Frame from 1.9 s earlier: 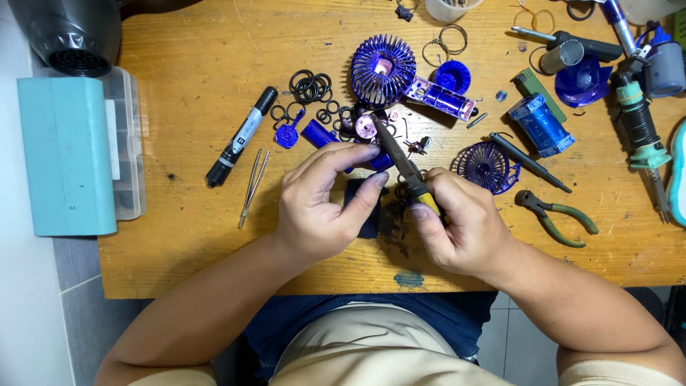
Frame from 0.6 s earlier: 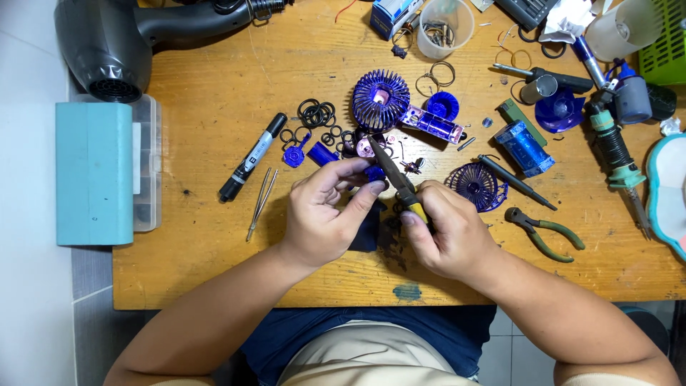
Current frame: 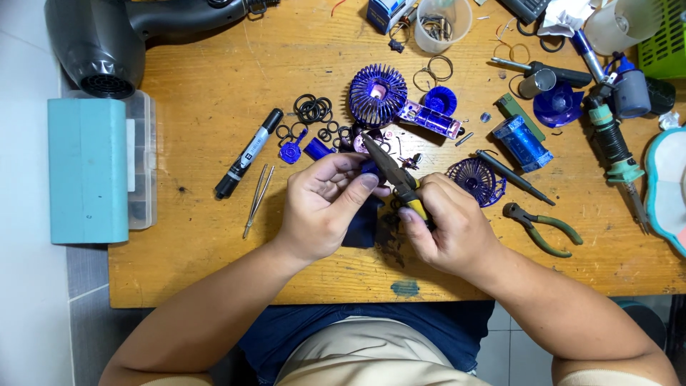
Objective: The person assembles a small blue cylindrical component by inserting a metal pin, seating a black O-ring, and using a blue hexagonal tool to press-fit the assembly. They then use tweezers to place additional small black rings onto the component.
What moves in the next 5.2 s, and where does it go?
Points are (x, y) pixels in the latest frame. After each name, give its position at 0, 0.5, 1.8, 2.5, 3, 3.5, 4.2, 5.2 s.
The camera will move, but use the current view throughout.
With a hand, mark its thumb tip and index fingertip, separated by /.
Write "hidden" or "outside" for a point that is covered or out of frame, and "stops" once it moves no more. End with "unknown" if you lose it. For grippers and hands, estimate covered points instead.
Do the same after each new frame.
yellow-handled long-nose pliers: (401, 182) (399, 181) (402, 183) (619, 181) (589, 192) stops
small blue cylindrical housing: (370, 168) (370, 170) (368, 172) (375, 175) (387, 189) (389, 197) (389, 181) hidden
left hand: (375, 178)/(377, 168) (365, 167)/(375, 164) (358, 165)/(381, 167) (361, 176)/(385, 161) (384, 198)/(396, 180) (389, 209)/(395, 190) (392, 197)/(389, 174) outside
right hand: (407, 213)/(417, 212) (407, 213)/(417, 210) (406, 215)/(419, 205) (611, 205)/(629, 227) (591, 215)/(603, 215) (413, 175)/(415, 148) (401, 173)/(420, 162) (413, 167)/(412, 143)

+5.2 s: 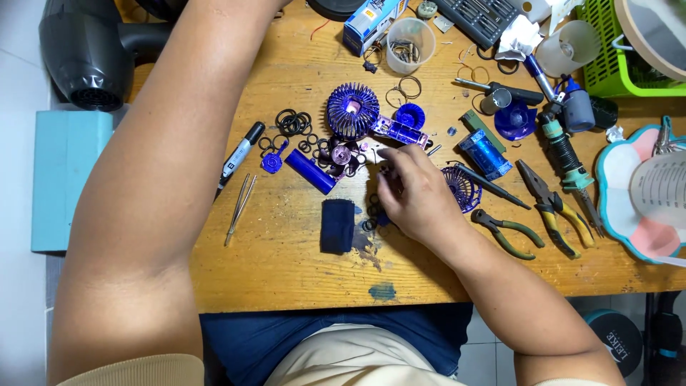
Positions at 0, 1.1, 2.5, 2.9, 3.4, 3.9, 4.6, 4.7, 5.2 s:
small blue cylindrical housing: hidden (358, 166) (356, 180) (358, 183) (363, 190) stops
small motor rotor with metal pin: hidden (400, 156) (399, 169) (402, 170) (372, 189) stops
left hand: (330, 15)/(314, 20) (361, 178)/(359, 153) (362, 191)/(359, 167) (361, 193)/(360, 169) (359, 197)/(363, 175) stops
right hand: (381, 178)/(380, 155) (412, 155)/(408, 143) (412, 168)/(415, 161) (417, 171)/(421, 167) (379, 196)/(381, 189) (373, 196)/(375, 189) (378, 190)/(378, 186) stops

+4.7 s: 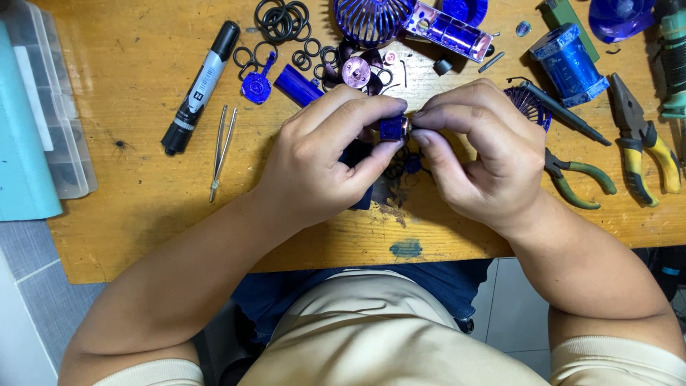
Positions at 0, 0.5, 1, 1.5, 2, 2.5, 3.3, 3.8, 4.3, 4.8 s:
small blue cylindrical housing: (392, 129) (392, 130) (398, 132) (397, 130) (397, 153) (399, 169) (399, 170) (398, 169) (399, 169) (398, 154)
left hand: (393, 136)/(398, 105) (394, 137)/(399, 104) (405, 145)/(403, 102) (399, 141)/(397, 111) (418, 172)/(406, 130) (415, 166)/(409, 144) (416, 165)/(411, 145) (417, 167)/(409, 145) (414, 166)/(409, 143) (411, 158)/(409, 129)
right hand: (420, 126)/(421, 121) (420, 128)/(422, 123) (429, 126)/(429, 123) (424, 128)/(425, 125) (417, 144)/(412, 140) (418, 152)/(411, 153) (419, 151)/(412, 150) (420, 150)/(416, 149) (420, 148)/(415, 147) (431, 143)/(427, 137)

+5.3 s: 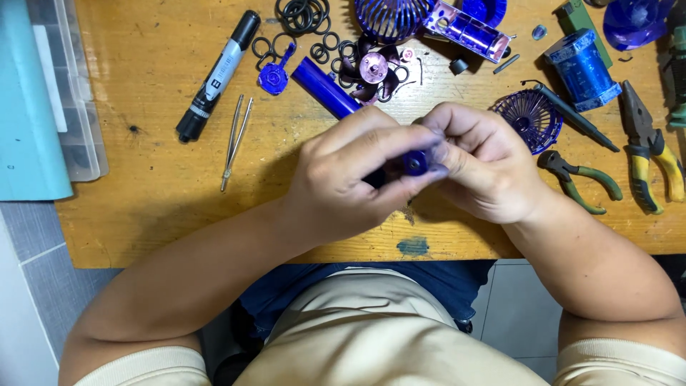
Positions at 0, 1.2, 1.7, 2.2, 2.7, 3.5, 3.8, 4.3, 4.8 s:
small blue cylindrical housing: (415, 163) (419, 158) (415, 143) (415, 143) (414, 141) (418, 120) (410, 120) (409, 116) (408, 102)
small motor rotor with metal pin: hidden hidden hidden hidden hidden hidden (425, 121) (411, 116) (409, 103)
blue hexagonal metal block: (583, 71) (583, 71) (583, 71) (583, 71) (583, 71) (583, 71) (583, 71) (583, 71) (607, 36)
left hand: (439, 167)/(431, 134) (434, 165)/(435, 126) (428, 159)/(431, 117) (431, 160)/(434, 118) (431, 160)/(438, 123) (414, 136)/(424, 96) (415, 139)/(417, 98) (411, 133)/(418, 98) (407, 125)/(411, 88)
right hand: (435, 153)/(424, 153) (438, 147)/(431, 145) (436, 142)/(433, 148) (434, 143)/(438, 149) (435, 142)/(437, 146) (436, 129)/(438, 124) (439, 120)/(438, 113) (593, 61)/(630, 31) (580, 64)/(629, 22)

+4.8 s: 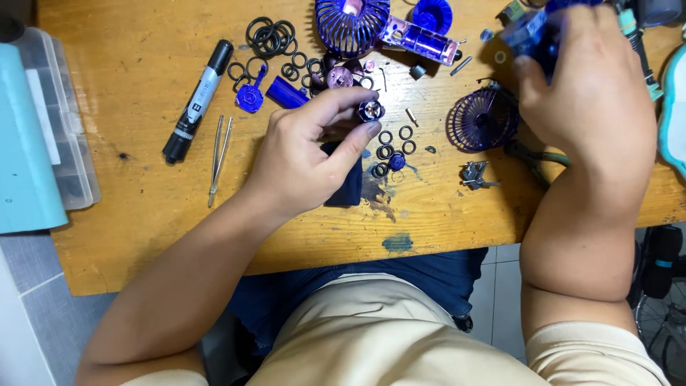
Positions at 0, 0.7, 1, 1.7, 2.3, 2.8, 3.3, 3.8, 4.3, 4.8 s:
small blue cylindrical housing: (371, 110) (347, 171) (346, 171) (340, 171) (340, 172) (337, 171) (337, 170) (340, 157) (348, 155) (345, 152)
small motor rotor with metal pin: (372, 110) (348, 171) (348, 171) hidden hidden hidden hidden (341, 156) (348, 154) (345, 151)
blue hexagonal metal block: (539, 38) (362, 151) (338, 158) (325, 167) (330, 164) (326, 167) (329, 166) (334, 155) (365, 162) (385, 172)
left hand: (372, 130)/(372, 98) (334, 181)/(339, 165) (341, 182)/(338, 168) (330, 181)/(336, 174) (328, 180)/(329, 176) (330, 178)/(326, 178) (332, 181)/(329, 174) (334, 172)/(333, 152) (336, 168)/(340, 147) (338, 166)/(335, 147)
right hand: (524, 63)/(558, 24) (393, 178)/(394, 129) (387, 178)/(381, 136) (380, 189)/(371, 150) (380, 187)/(374, 148) (376, 188)/(370, 147) (379, 185)/(374, 146) (387, 179)/(381, 133) (431, 194)/(435, 141) (418, 202)/(441, 139)

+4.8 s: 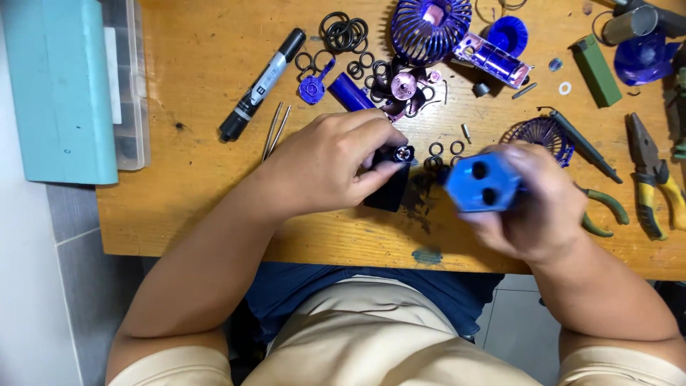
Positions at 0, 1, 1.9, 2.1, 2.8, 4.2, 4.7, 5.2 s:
small blue cylindrical housing: (403, 154) (404, 153) (405, 154) (404, 150) (406, 153) (404, 144) (391, 108) (409, 121)
small motor rotor with metal pin: (403, 153) (404, 152) (405, 152) (404, 149) (406, 152) (404, 144) (406, 133) (409, 121)
blue hexagonal metal block: (488, 183) (483, 180) (469, 184) (475, 177) (458, 172) (525, 163) (515, 144) (515, 134)
left hand: (393, 167)/(394, 148) (396, 163)/(396, 145) (396, 163)/(398, 146) (391, 160)/(395, 143) (389, 162)/(398, 145) (403, 161)/(404, 139) (381, 108)/(386, 114) (406, 136)/(403, 109)
right hand: (470, 216)/(510, 158) (473, 213)/(508, 156) (461, 213)/(484, 157) (464, 209)/(495, 148) (450, 196)/(472, 142) (510, 199)/(565, 137) (500, 180)/(548, 118) (500, 166)/(534, 105)

